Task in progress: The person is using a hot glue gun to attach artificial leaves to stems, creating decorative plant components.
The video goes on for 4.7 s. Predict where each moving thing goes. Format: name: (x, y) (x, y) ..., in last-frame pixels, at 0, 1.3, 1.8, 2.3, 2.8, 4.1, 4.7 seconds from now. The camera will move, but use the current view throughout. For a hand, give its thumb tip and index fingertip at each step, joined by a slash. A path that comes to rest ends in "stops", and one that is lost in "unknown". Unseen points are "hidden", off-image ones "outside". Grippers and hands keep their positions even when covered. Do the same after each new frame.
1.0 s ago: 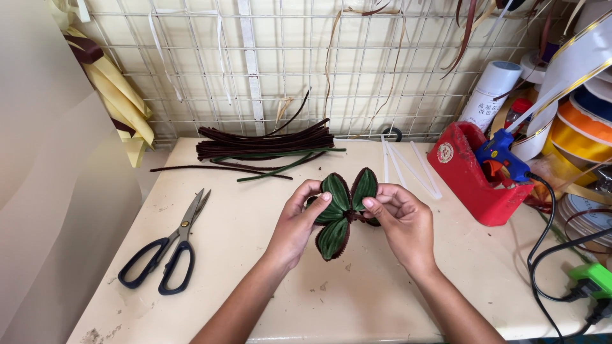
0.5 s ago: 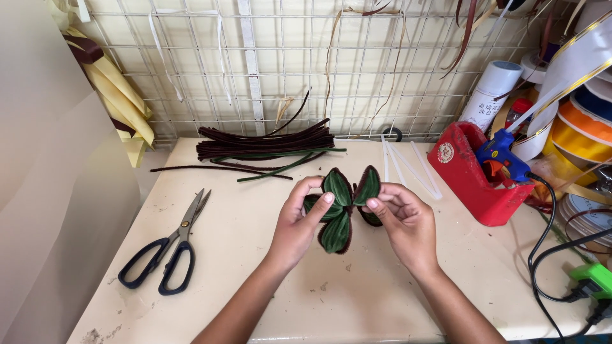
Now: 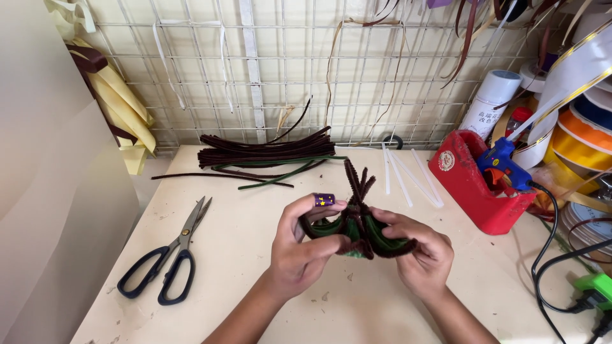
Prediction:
green and maroon pipe cleaner leaf cluster: (355, 228) (346, 213) (346, 214) (350, 209) (360, 226) (358, 228) (340, 212)
left hand: (342, 235)/(346, 241) (330, 205)/(326, 197) (332, 204)/(327, 197) (336, 220)/(342, 216) (336, 235)/(348, 241) (333, 239)/(346, 239) (327, 203)/(324, 197)
right hand: (395, 244)/(388, 231) (364, 216)/(361, 208) (363, 213)/(361, 209) (373, 219)/(370, 212) (392, 239)/(382, 230) (385, 242)/(377, 228) (357, 218)/(352, 204)

